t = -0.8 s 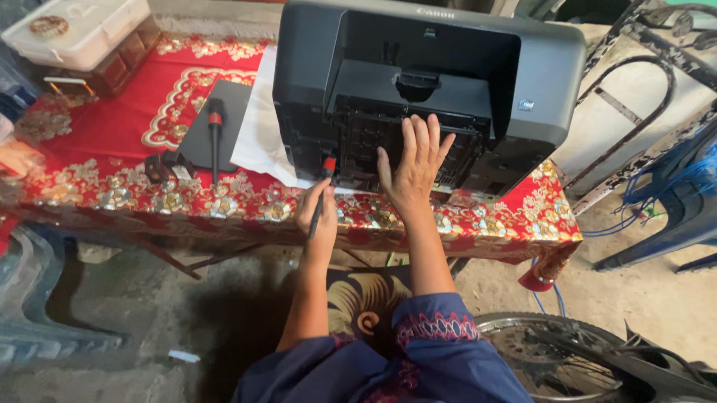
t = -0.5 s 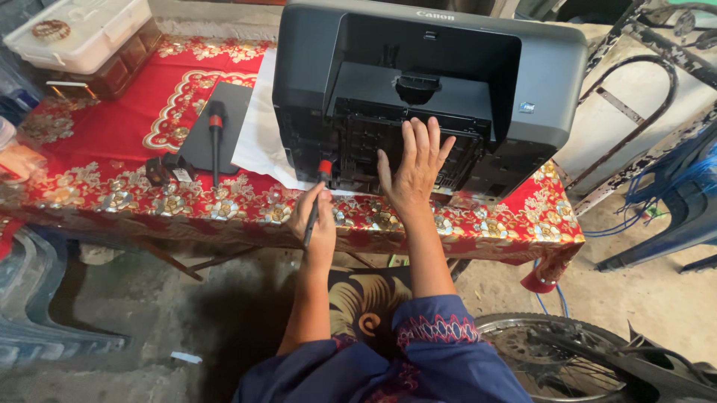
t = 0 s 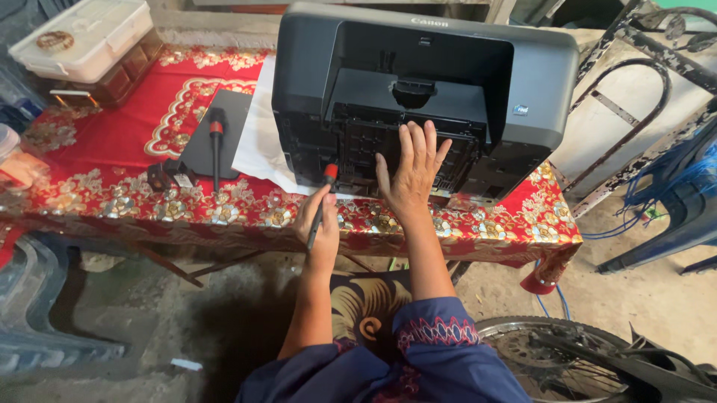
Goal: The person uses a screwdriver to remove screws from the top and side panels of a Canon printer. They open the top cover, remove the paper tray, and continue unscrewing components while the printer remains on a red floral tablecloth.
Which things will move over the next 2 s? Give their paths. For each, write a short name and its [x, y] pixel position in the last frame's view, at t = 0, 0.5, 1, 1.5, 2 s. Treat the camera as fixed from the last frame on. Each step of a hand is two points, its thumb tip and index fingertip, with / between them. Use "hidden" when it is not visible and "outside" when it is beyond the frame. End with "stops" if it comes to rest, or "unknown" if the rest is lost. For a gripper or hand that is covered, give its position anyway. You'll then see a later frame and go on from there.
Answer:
black detailing brush with red collar: [320, 207] [315, 207] [302, 219] [230, 241] [205, 261]
left hand: [327, 194]/[325, 184] [321, 198]/[322, 186] [312, 212]/[311, 203] [240, 239]/[230, 229] [213, 259]/[202, 247]
right hand: [380, 154]/[406, 125] [380, 154]/[405, 124] [380, 153]/[404, 123] [268, 205]/[261, 189] [219, 211]/[223, 193]

